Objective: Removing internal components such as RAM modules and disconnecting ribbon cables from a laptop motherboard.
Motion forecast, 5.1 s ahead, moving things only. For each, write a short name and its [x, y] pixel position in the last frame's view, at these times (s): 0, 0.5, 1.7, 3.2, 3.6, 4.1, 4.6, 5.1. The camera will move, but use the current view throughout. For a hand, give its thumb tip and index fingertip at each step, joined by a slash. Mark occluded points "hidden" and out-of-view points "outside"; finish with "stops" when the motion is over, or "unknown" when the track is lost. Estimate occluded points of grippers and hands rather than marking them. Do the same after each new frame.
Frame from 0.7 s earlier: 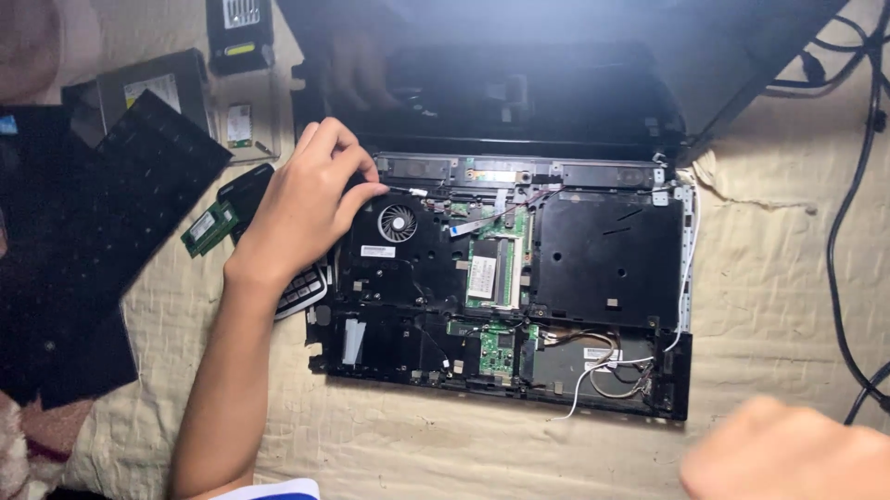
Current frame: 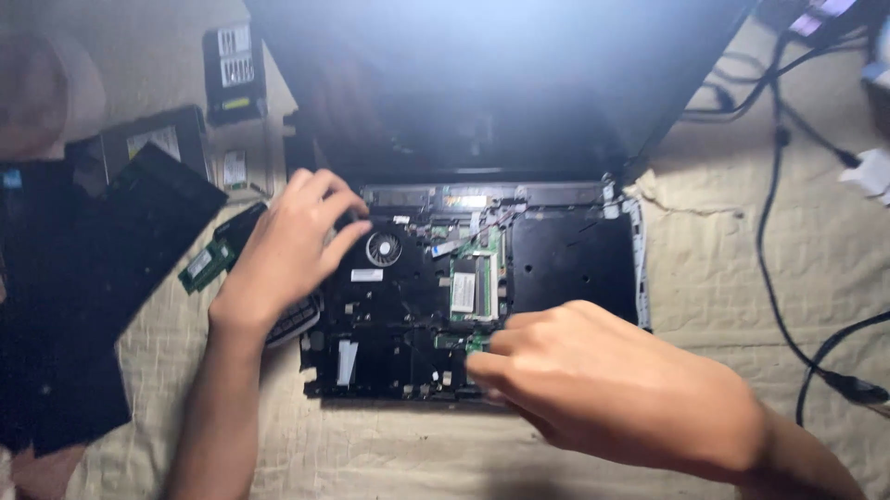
left hand: [360, 230]/[359, 216] [422, 327]/[435, 292] [416, 323]/[410, 291] [371, 304]/[369, 289] [362, 300]/[364, 290] [368, 313]/[366, 287] [370, 311]/[369, 293] [368, 310]/[369, 295]
right hand: [516, 397]/[517, 387] [443, 307]/[448, 296] [422, 314]/[429, 289] [386, 303]/[358, 291] [380, 303]/[360, 292] [372, 305]/[360, 294] [375, 304]/[364, 297] [375, 307]/[368, 298]

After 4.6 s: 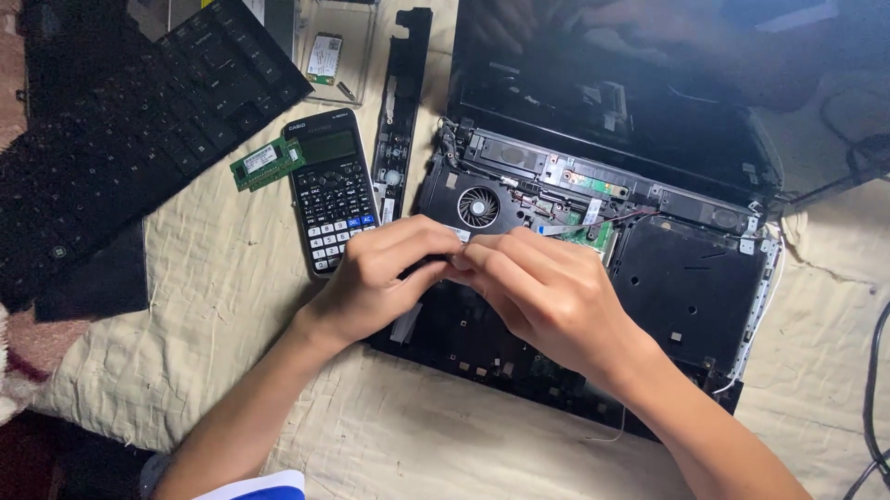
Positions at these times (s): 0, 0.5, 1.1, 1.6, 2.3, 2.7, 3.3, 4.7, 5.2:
left hand: [447, 268]/[460, 251] [447, 267]/[460, 253] [462, 281]/[464, 245] [453, 269]/[465, 263] [456, 277]/[442, 258] [441, 272]/[454, 260] [454, 270]/[453, 254] [441, 270]/[460, 259] [465, 274]/[459, 252]
right hand: [469, 267]/[467, 258] [468, 270]/[470, 259] [459, 267]/[464, 253] [459, 281]/[465, 268] [436, 261]/[457, 261] [476, 276]/[464, 265] [435, 252]/[479, 264] [478, 284]/[471, 280] [454, 264]/[476, 260]

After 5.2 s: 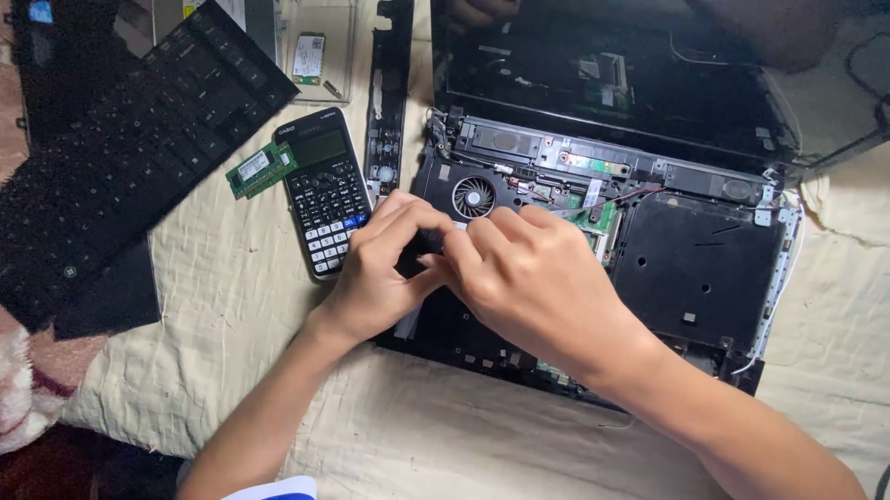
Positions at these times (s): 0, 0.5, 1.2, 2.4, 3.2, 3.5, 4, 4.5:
left hand: [462, 261]/[453, 238] [438, 259]/[459, 244] [447, 263]/[446, 246] [445, 262]/[442, 234] [440, 273]/[448, 254] [441, 279]/[445, 264] [441, 280]/[447, 263] [433, 277]/[450, 262]
right hand: [448, 251]/[470, 245] [469, 263]/[459, 260] [461, 255]/[453, 252] [455, 267]/[446, 256] [467, 284]/[457, 265] [463, 286]/[461, 275] [455, 281]/[457, 272] [445, 276]/[467, 274]

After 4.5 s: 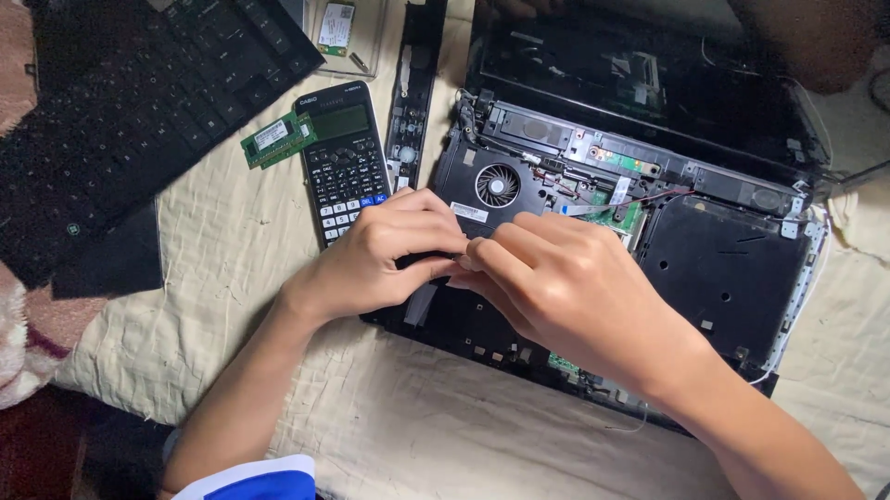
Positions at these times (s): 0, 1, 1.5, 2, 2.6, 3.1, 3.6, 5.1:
left hand: [449, 267]/[469, 253] [443, 281]/[464, 273] [456, 284]/[464, 260] [445, 277]/[470, 268] [456, 288]/[458, 264] [443, 274]/[462, 275] [469, 298]/[465, 262] [465, 311]/[456, 271]
right hand: [465, 266]/[489, 265] [480, 299]/[472, 284] [466, 279]/[473, 272] [474, 293]/[463, 274] [449, 273]/[479, 278] [484, 286]/[468, 266] [450, 279]/[488, 277] [433, 279]/[466, 286]

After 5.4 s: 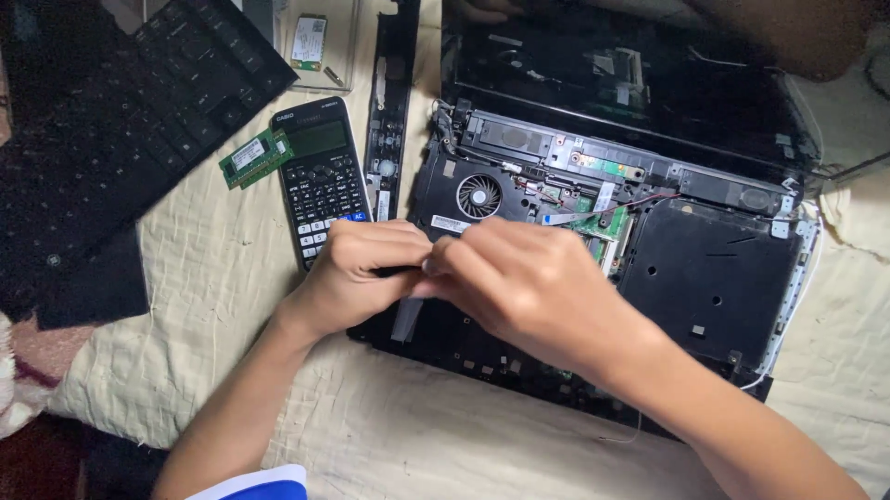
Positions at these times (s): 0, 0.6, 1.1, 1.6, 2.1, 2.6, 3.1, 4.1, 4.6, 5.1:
left hand: [426, 279]/[432, 273] [424, 283]/[451, 267] [423, 284]/[450, 266] [426, 290]/[454, 268] [439, 293]/[435, 271] [423, 286]/[447, 279] [437, 293]/[450, 274] [456, 302]/[470, 280] [452, 301]/[473, 290] [453, 306]/[471, 293]
right hand: [429, 270]/[454, 260] [438, 282]/[449, 275] [440, 276]/[451, 271] [449, 278]/[447, 267] [450, 280]/[442, 267] [470, 310]/[440, 281] [451, 296]/[464, 284] unknown

